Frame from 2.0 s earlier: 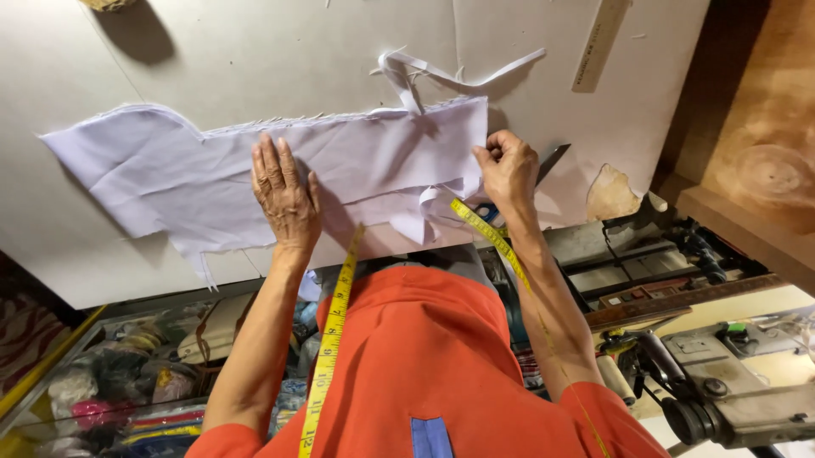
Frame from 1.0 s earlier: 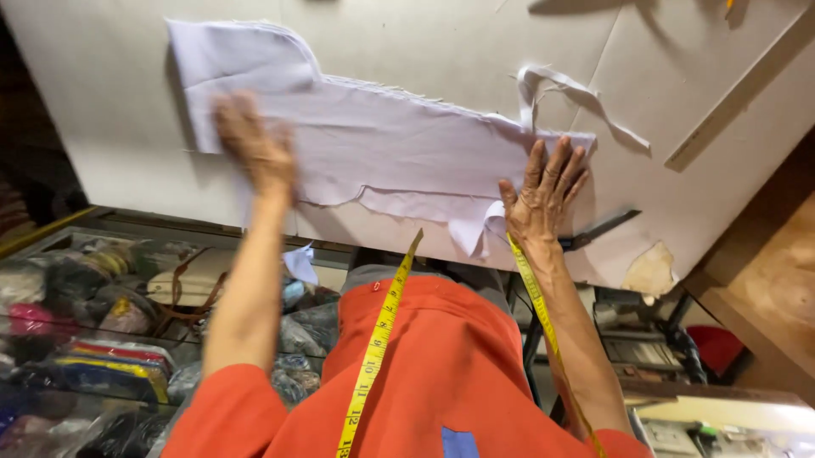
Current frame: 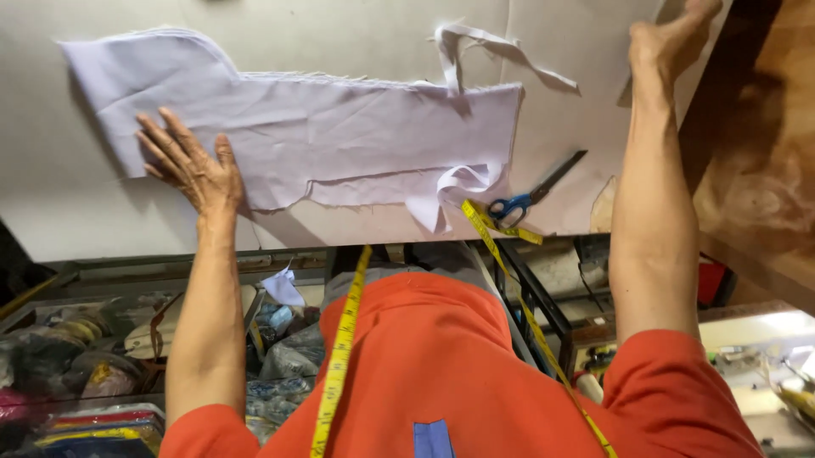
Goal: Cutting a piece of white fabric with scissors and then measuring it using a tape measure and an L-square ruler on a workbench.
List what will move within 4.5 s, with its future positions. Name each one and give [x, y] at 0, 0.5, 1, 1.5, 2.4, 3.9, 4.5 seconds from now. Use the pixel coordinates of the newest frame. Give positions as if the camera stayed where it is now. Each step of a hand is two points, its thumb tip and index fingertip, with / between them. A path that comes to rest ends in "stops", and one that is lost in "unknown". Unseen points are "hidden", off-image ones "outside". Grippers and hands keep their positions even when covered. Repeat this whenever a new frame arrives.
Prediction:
metal L-square ruler: [662, 25] outside outside outside outside [353, 123] [343, 121]
left hand: [221, 136]/[160, 114] [255, 163]/[203, 139] [255, 166]/[205, 140] [255, 168]/[207, 137] [229, 177]/[191, 161] [247, 168]/[187, 136] [243, 167]/[177, 137]
right hand: [648, 33]/outside [672, 26]/[698, 17] [692, 66]/[696, 86] [713, 59]/[720, 82] [590, 201]/[575, 216] [483, 231]/[478, 243] [467, 231]/[480, 239]

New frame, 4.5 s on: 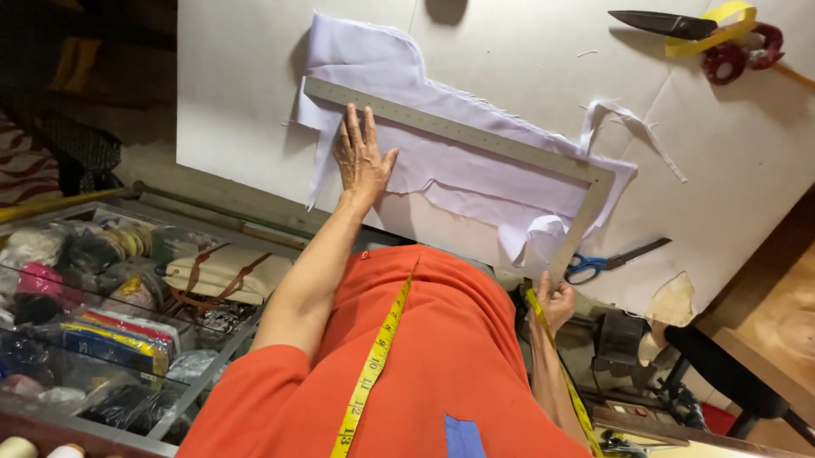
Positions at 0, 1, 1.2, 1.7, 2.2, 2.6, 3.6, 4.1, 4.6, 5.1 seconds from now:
metal L-square ruler: [497, 144] [503, 146] [504, 146] [510, 146] stops
blue-handled scissors: [611, 262] [611, 262] [611, 262] [611, 262] [611, 262] [611, 262] [611, 262] [611, 262] [659, 249] [654, 252]
left hand: [396, 151]/[367, 110] [401, 153]/[377, 110] [401, 153]/[377, 110] [402, 153]/[378, 110] [402, 154]/[382, 110] [400, 155]/[381, 108] [409, 129]/[371, 107] [442, 121]/[378, 99] stops
right hand: [546, 272]/[554, 284] [548, 274]/[554, 286] [552, 277]/[559, 288] [555, 274]/[557, 287] [558, 273]/[561, 287] [553, 273]/[559, 284] [547, 272]/[558, 289] [576, 277]/[589, 293] [645, 250]/[674, 250] [531, 291]/[548, 299]

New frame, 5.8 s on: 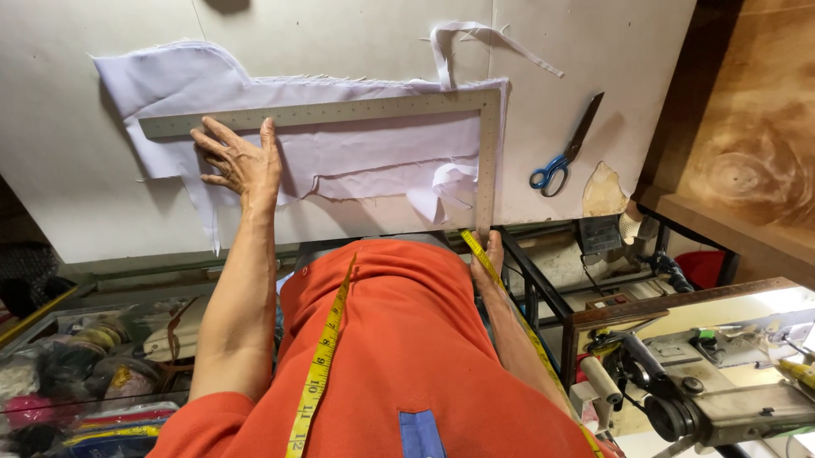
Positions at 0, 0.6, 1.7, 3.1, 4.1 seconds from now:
metal L-square ruler: [378, 108] [378, 109] [376, 109] [341, 116] [316, 107]
orange pencil: hidden hidden hidden outside [118, 119]
right hand: [477, 233]/[482, 241] [471, 237]/[479, 237] [472, 240]/[480, 238] outside [145, 115]/[130, 111]

